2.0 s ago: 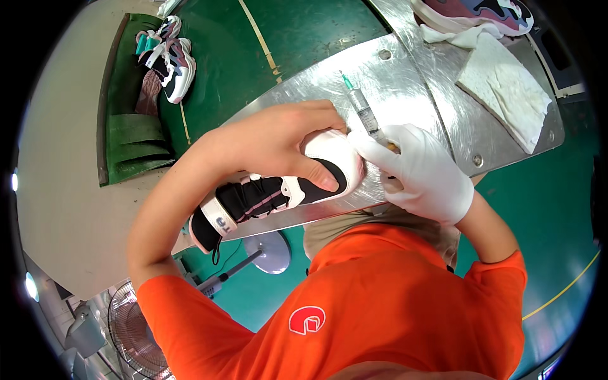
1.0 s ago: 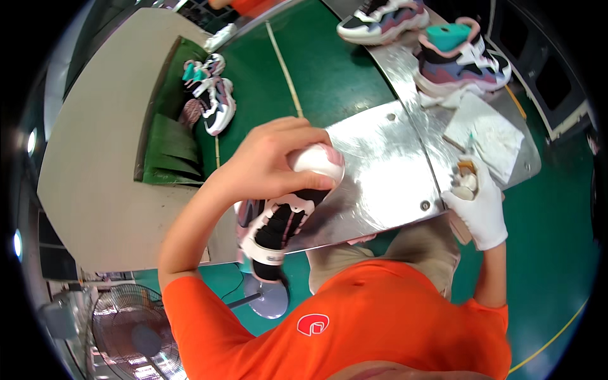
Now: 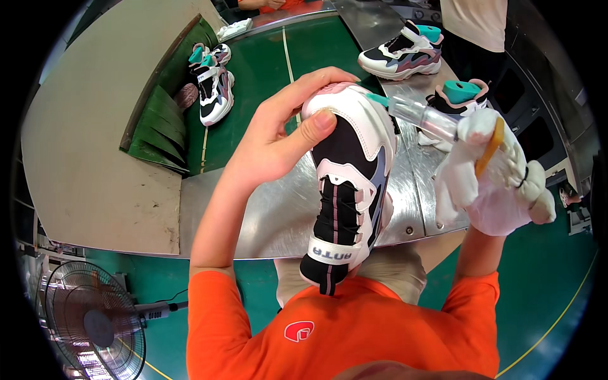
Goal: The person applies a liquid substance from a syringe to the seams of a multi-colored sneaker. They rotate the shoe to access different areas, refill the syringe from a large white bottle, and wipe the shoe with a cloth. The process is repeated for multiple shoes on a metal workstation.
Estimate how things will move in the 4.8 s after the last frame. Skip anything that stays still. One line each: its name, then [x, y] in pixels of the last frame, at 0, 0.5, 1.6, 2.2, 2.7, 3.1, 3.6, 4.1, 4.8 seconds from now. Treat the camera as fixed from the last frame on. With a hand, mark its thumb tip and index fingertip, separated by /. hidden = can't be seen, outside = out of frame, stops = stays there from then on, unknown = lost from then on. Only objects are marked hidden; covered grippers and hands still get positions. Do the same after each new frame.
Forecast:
multi-colored sneaker with teal last: [348, 182] [342, 177] [340, 229] [339, 233] [327, 235] [315, 236] [300, 212] [311, 238] [323, 235]
green-tipped syringe with yellow grip piece: [423, 116] [403, 108] [401, 199] [430, 236] [447, 250] [445, 246] [444, 239] [429, 239] [440, 238]
left hand: [339, 116]/[348, 83] [329, 119]/[337, 81] [277, 152]/[290, 135] [267, 153]/[281, 144] [263, 155]/[280, 151] [261, 165]/[275, 164] [248, 170]/[257, 171] [259, 266]/[266, 256] [272, 278]/[282, 271]
right hand: [538, 223]/[523, 186] [549, 189]/[489, 131] [472, 227]/[423, 207] [500, 272]/[447, 241] [504, 276]/[461, 252] [478, 262]/[456, 260] [475, 286]/[456, 256] [463, 316]/[459, 296] [450, 277]/[447, 254]

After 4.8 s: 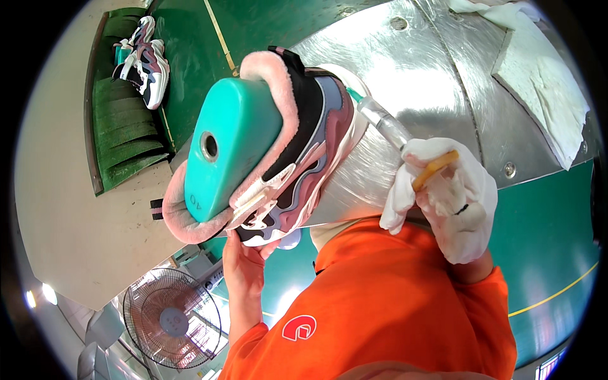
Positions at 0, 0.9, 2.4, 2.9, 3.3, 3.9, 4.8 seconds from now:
multi-colored sneaker with teal last: [275, 152] [309, 163] [363, 93] [315, 145] [326, 132] [331, 128] [345, 126]
green-tipped syringe with yellow grip piece: [384, 122] [374, 162] [543, 149] [494, 98] [475, 83] [474, 81] [514, 142]
left hand: [226, 228]/[246, 210] [316, 270]/[322, 236] [265, 83]/outside [271, 204]/[235, 215] [271, 192]/[223, 186] [283, 188]/[235, 180] [296, 197]/[255, 191]
right hand: [426, 204]/[409, 153] [418, 270]/[390, 157] [450, 245]/[522, 155] [469, 171]/[472, 150] [465, 158]/[458, 121] [466, 157]/[462, 117] [570, 266]/[530, 170]

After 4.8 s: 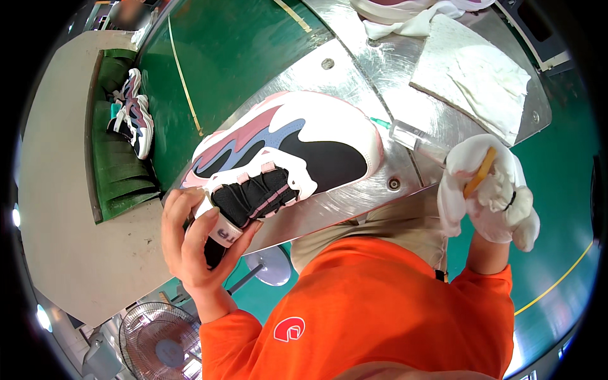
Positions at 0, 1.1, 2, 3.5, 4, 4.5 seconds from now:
multi-colored sneaker with teal last: [280, 160] [282, 159] [222, 154] [240, 174] [169, 95] [166, 89]
green-tipped syringe with yellow grip piece: [414, 139] [420, 160] [462, 92] [379, 112] [475, 91] [483, 103]
left hand: [253, 219]/[213, 210] [257, 218]/[218, 210] [172, 192]/[153, 177] [181, 173]/[172, 154] [138, 83]/[133, 87] outside
right hand: [517, 235]/[448, 159] [489, 233]/[441, 179] [424, 139]/[453, 100] [389, 227]/[391, 124] [430, 129]/[464, 94] [421, 157]/[466, 118]

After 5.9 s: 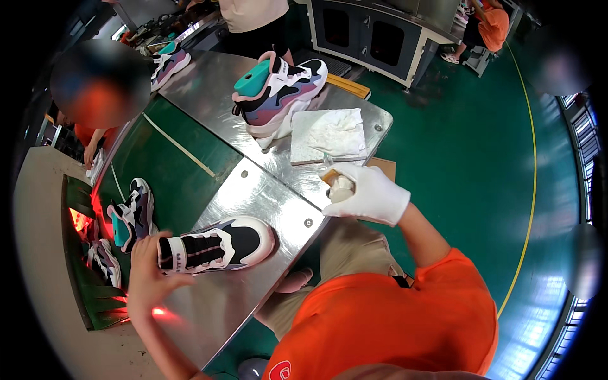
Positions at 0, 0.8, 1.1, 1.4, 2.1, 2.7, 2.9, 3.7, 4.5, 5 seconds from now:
multi-colored sneaker with teal last: [217, 247] [204, 284] [202, 287] [204, 287] [211, 283] [214, 280] [215, 280] [222, 275] [234, 273] [233, 270]
green-tipped syringe with yellow grip piece: [330, 166] [189, 253] [185, 259] [188, 257] [202, 241] [210, 229] [214, 226] [228, 208] [263, 195] [273, 192]
left hand: [188, 270]/[158, 226] [219, 310]/[215, 301] [219, 307]/[215, 298] [218, 307]/[217, 299] [219, 306]/[215, 301] [212, 308]/[214, 299] [212, 307]/[213, 299] [215, 306]/[209, 300] [233, 303]/[214, 302] [253, 295]/[218, 301]
right hand: [329, 207]/[329, 173] [209, 222]/[202, 240] [194, 238]/[198, 248] [193, 239]/[200, 243] [198, 217]/[212, 219] [204, 198]/[220, 207] [207, 192]/[225, 203] [228, 163]/[241, 192] [299, 140]/[278, 178] [331, 147]/[303, 178]

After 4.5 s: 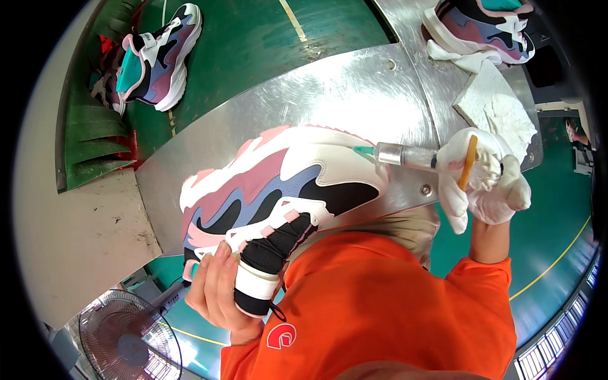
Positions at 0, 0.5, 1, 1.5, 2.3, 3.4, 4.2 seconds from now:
multi-colored sneaker with teal last: [275, 201] [282, 196] [282, 194] [283, 196] [288, 161] [258, 134] [284, 183]
green-tipped syringe with yellow grip piece: [407, 156] [422, 162] [432, 171] [427, 189] [403, 163] [395, 141] [448, 125]
left hand: [257, 258]/[232, 254] [289, 258]/[239, 259] [291, 253]/[243, 256] [288, 253]/[240, 250] [256, 210]/[209, 182] [204, 117]/[182, 89] [276, 242]/[219, 229]
right hand: [528, 175]/[441, 148] [530, 213]/[469, 187] [519, 228]/[487, 225] [454, 280]/[439, 205] [399, 282]/[432, 251] [386, 264]/[419, 233] [407, 223]/[444, 163]

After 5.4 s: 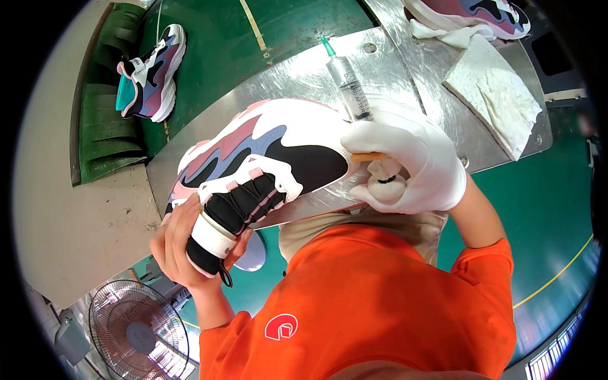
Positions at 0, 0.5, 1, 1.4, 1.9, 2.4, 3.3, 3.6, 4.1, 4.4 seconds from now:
multi-colored sneaker with teal last: [257, 171] [256, 167] [255, 176] [265, 165] [268, 166] [271, 169] [270, 137] [230, 186] [223, 249] [261, 192]
green-tipped syringe with yellow grip piece: [349, 87] [355, 68] [463, 79] [427, 140] [402, 145] [412, 153] [476, 101] outside [516, 90] [510, 104]
left hand: [241, 221]/[195, 203] [237, 216]/[194, 200] [243, 222]/[195, 202] [246, 218]/[198, 198] [252, 218]/[200, 198] [256, 219]/[206, 200] [341, 142]/[347, 113] [314, 180]/[322, 117] [161, 229]/[107, 109] [147, 105]/outside
right hand: [365, 180]/[347, 139] [363, 167]/[356, 120] [426, 166]/[462, 105] [497, 225]/[445, 156] [462, 227]/[422, 161] [471, 232]/[437, 165] [418, 158]/[460, 110] [290, 76]/[356, 4] [463, 141]/[506, 85] [511, 141]/[504, 109]

